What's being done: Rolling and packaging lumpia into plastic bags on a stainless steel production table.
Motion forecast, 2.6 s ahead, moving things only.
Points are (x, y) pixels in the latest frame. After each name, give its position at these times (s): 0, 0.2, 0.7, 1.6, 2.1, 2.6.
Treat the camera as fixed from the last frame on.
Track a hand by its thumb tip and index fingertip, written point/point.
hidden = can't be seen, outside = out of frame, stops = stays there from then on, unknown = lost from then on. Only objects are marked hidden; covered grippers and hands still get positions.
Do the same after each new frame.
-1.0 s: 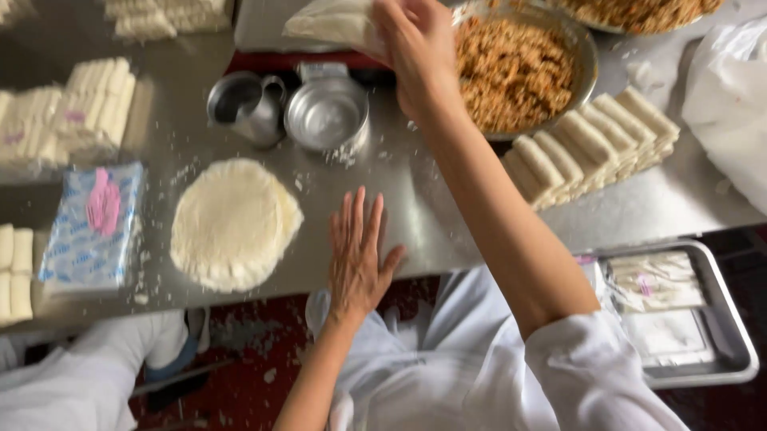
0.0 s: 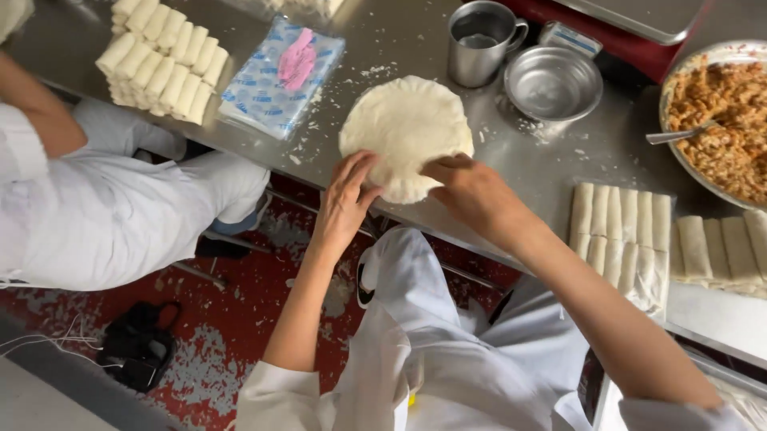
stack of round lumpia wrappers: (406, 136) (406, 136) (415, 133) (423, 106) (391, 142) (383, 144)
left hand: (383, 191)/(380, 158) (376, 175)/(361, 143) (374, 133)/(353, 107) (351, 87)/(339, 63) (322, 112)/(338, 112) (334, 154)/(359, 144)
right hand: (428, 194)/(422, 177) (405, 187)/(392, 161) (458, 91)/(454, 102) (427, 108)/(434, 98) (362, 168)/(371, 180) (386, 139)/(379, 131)

